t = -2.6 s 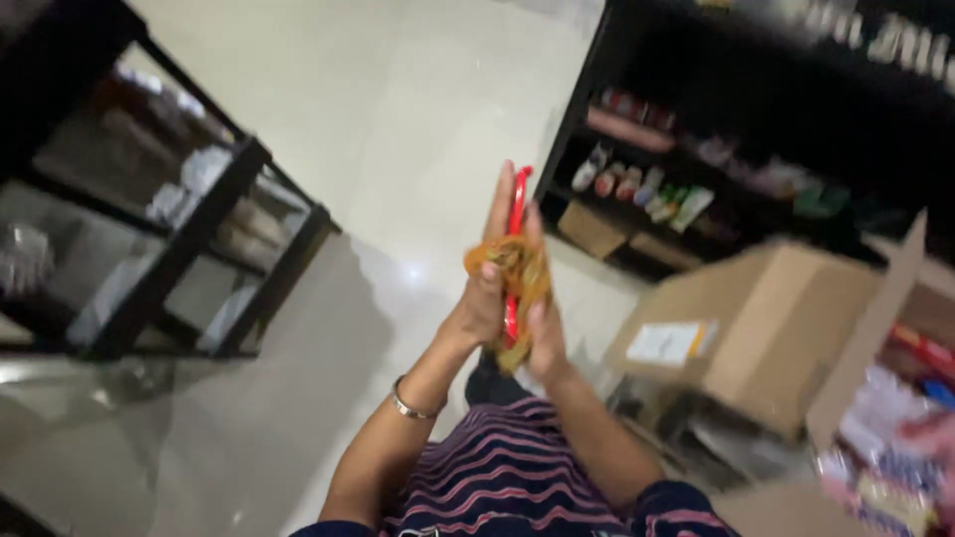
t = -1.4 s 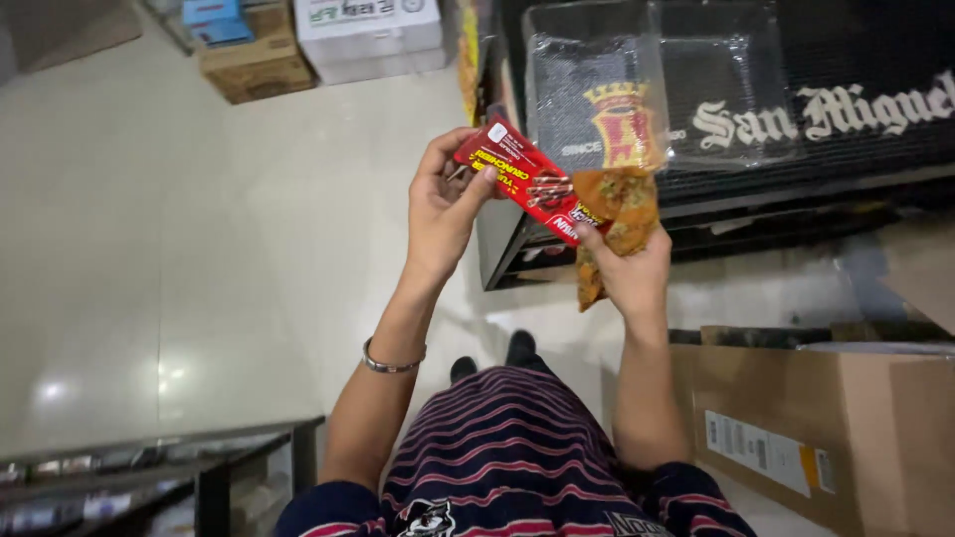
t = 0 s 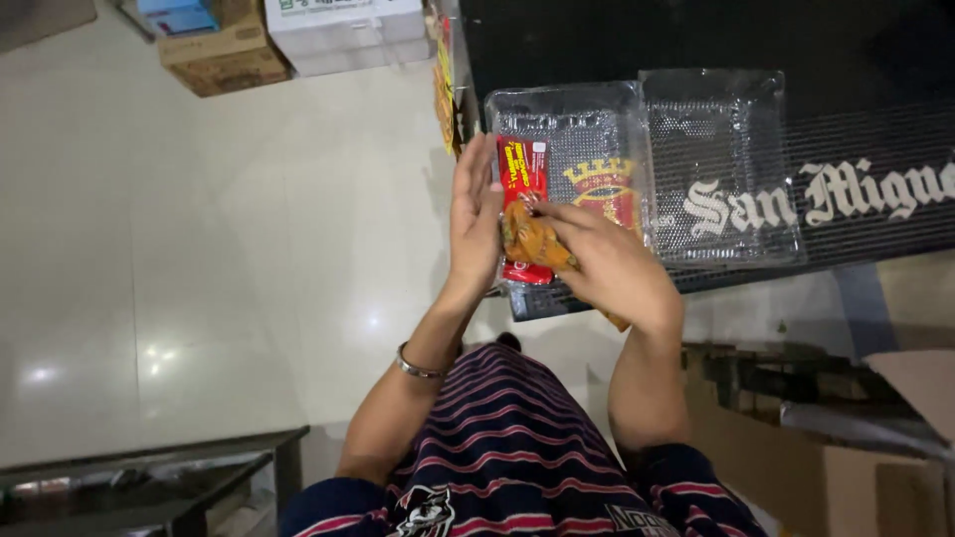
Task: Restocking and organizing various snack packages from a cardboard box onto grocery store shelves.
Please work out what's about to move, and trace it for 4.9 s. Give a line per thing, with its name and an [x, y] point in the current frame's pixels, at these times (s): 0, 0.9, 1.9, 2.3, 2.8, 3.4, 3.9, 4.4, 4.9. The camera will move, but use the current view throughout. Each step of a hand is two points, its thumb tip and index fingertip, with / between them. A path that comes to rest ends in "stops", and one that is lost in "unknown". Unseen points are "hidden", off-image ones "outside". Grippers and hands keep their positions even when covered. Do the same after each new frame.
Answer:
orange patterned cloth: [537, 239] [780, 479] outside outside outside outside outside outside outside
left hand: [497, 183]/[478, 135] [772, 455]/[781, 450] outside outside outside outside outside outside outside
right hand: [559, 267]/[539, 218] [772, 480]/[830, 450] outside outside outside outside outside outside outside

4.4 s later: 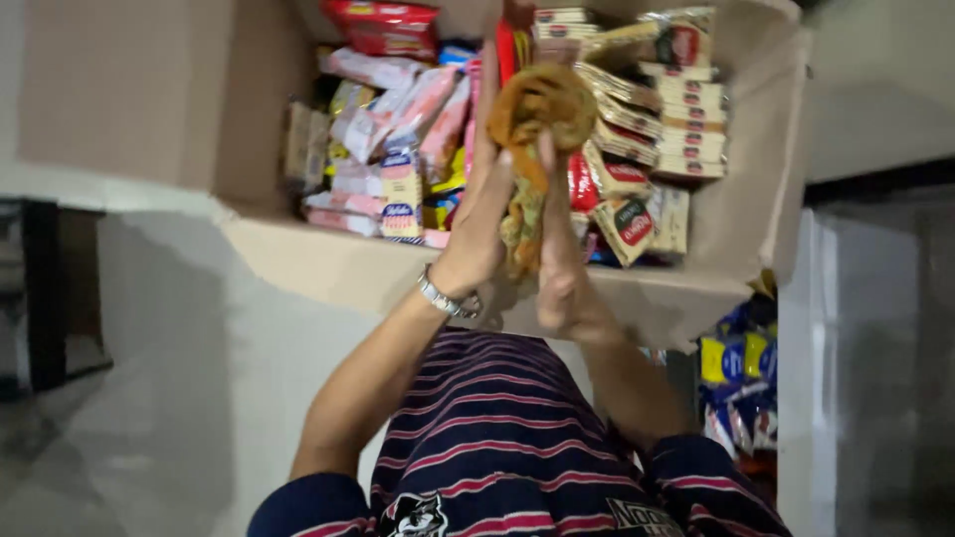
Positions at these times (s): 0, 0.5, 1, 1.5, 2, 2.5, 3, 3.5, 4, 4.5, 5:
orange patterned cloth: [537, 131] [415, 192] [226, 313] outside outside outside outside outside outside outside outside
red Nissin wafer pack: [507, 67] [387, 259] [77, 313] outside outside outside outside outside outside outside outside
left hand: [516, 165]/[494, 93] [380, 255]/[384, 197] [88, 347]/outside outside outside outside outside outside outside outside outside
right hand: [580, 253]/[553, 145] [396, 300]/[413, 200] [276, 349]/[229, 303] outside outside outside outside outside outside outside outside

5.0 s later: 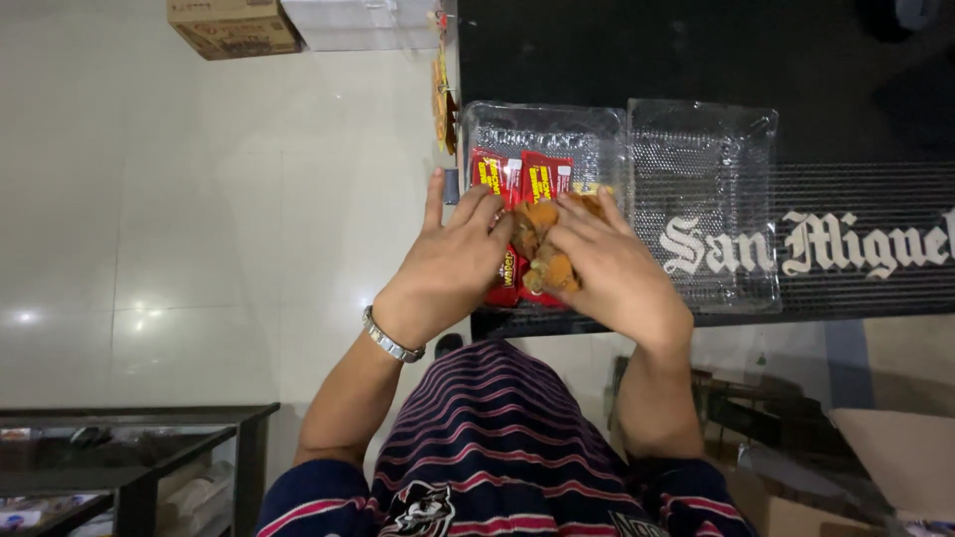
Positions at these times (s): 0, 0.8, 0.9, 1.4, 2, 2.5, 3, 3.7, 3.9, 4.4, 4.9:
orange patterned cloth: [546, 248] [648, 513] outside outside outside outside outside outside outside outside outside
red Nissin wafer pack: [495, 221] [494, 251] [494, 251] hidden hidden hidden hidden hidden hidden hidden hidden
red Nissin wafer pack: [545, 221] [549, 249] [549, 249] hidden hidden hidden hidden hidden hidden hidden hidden
left hand: [486, 256]/[505, 214] [618, 501]/[665, 474] outside outside outside outside outside outside outside outside outside
right hand: [553, 293]/[552, 243] outside/[649, 487] outside outside outside outside outside outside outside outside outside

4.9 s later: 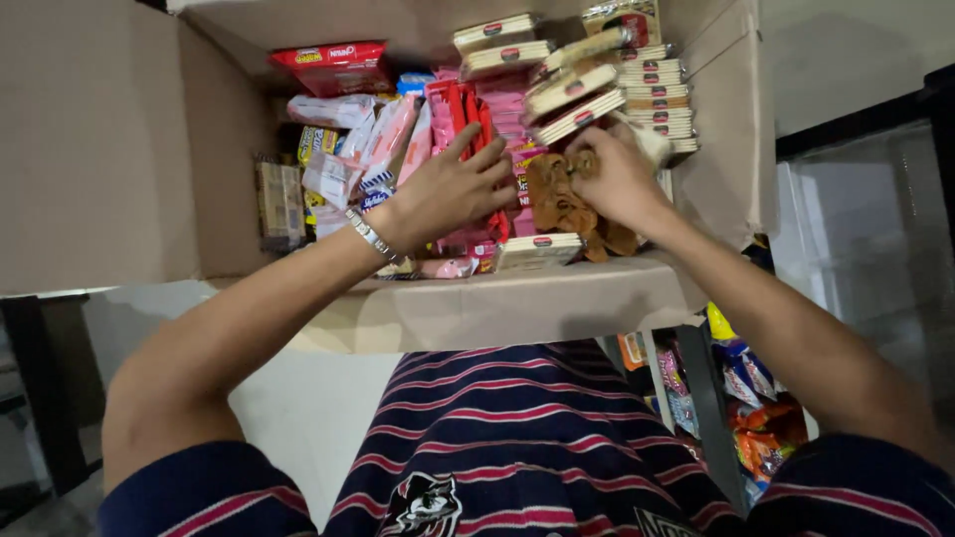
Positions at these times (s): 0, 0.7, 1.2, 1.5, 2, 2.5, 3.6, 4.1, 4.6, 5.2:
orange patterned cloth: [575, 201] [488, 217] [586, 243] [601, 237] [651, 202] [791, 123] [548, 168] [657, 198] [660, 197] [671, 196]
red Fita cracker pack: hidden hidden hidden hidden hidden hidden [429, 154] [440, 117] stops
red Nissin wafer pack: hidden [477, 119] [511, 140] [495, 146] [502, 155] [502, 155] [502, 155] [502, 155] [502, 155] [538, 174]
red Nissin wafer pack: hidden hidden hidden hidden [689, 105] [715, 66] [472, 140] stops
left hand: [488, 200]/[503, 184] [414, 223]/[448, 188] [563, 216]/[572, 201] [559, 216]/[570, 202] [551, 199]/[569, 186] [594, 161]/[587, 145] [419, 107]/[391, 102] [544, 146]/[564, 139] [463, 164]/[430, 90] [540, 233]/[562, 200]
right hand: [577, 182]/[579, 142] [514, 191]/[489, 161] [600, 196]/[566, 167] [632, 196]/[601, 173] [697, 188]/[662, 154] [734, 133]/[711, 94] [584, 92]/[599, 95] [593, 243]/[582, 218] [611, 230]/[608, 222] [636, 226]/[643, 209]

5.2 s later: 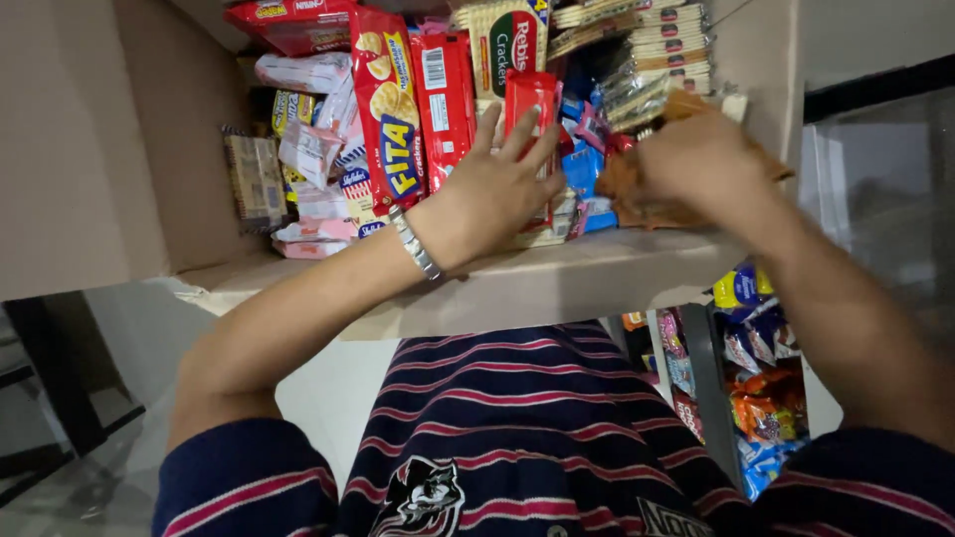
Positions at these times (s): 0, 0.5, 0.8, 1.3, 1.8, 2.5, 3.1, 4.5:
orange patterned cloth: [679, 161] [752, 131] [739, 134] [693, 109] [653, 110] [689, 117] [673, 183] [600, 167]
red Nissin wafer pack: hidden hidden hidden [454, 152] [454, 152] [454, 152] [454, 152] [393, 142]
red Fita cracker pack: [389, 112] [389, 112] [389, 112] [413, 80] [610, 130] [670, 97] [672, 122] [672, 122]
red Nissin wafer pack: [531, 142] [549, 129] [620, 138] [626, 168] [626, 168] hidden hidden hidden
red Nissin wafer pack: hidden [688, 93] [656, 103] hidden hidden hidden hidden hidden
left hand: [533, 209]/[558, 171] [550, 199]/[578, 174] [567, 188]/[629, 156] [400, 124]/[372, 48] [566, 136]/[573, 73] [574, 162]/[571, 165] [613, 159]/[602, 149] [420, 161]/[418, 112]
right hand: [639, 195]/[647, 175] [748, 135]/[734, 79] [736, 134]/[725, 95] [655, 113]/[665, 71] [641, 144]/[630, 89] [656, 152]/[685, 117] [654, 184]/[647, 165] [540, 116]/[549, 102]

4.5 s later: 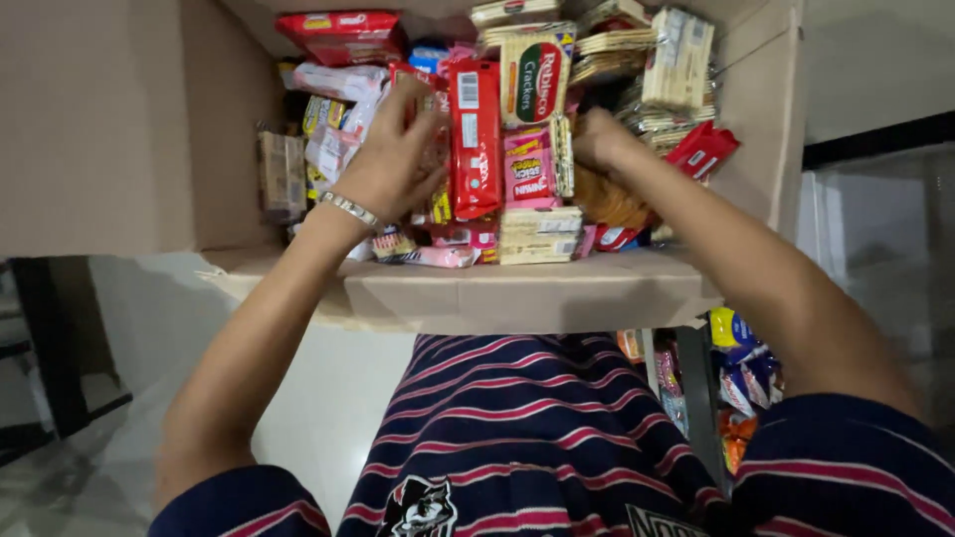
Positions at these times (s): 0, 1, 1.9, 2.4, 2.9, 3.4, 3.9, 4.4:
orange patterned cloth: [609, 197] [694, 147] [544, 182] [604, 183] [665, 221] [321, 278] [137, 451] outside
red Nissin wafer pack: [422, 142] [411, 145] [382, 166] [377, 151] [277, 268] [222, 513] outside outside
red Nissin wafer pack: [475, 137] [487, 147] [447, 155] [447, 155] [447, 155] [447, 155] hidden hidden
red Nissin wafer pack: hidden [619, 157] [499, 192] [496, 176] [496, 176] [496, 176] hidden hidden
left hand: [440, 169]/[443, 124] [497, 195]/[532, 159] [439, 191]/[427, 132] [428, 164]/[396, 120] [337, 183]/[306, 135] [296, 389]/[294, 345] outside outside
right hand: [556, 144]/[565, 132] [668, 178]/[644, 148] [564, 228]/[505, 192] [605, 218]/[613, 121] [688, 264]/[733, 199] [335, 336]/[318, 299] [181, 472]/[143, 449] outside

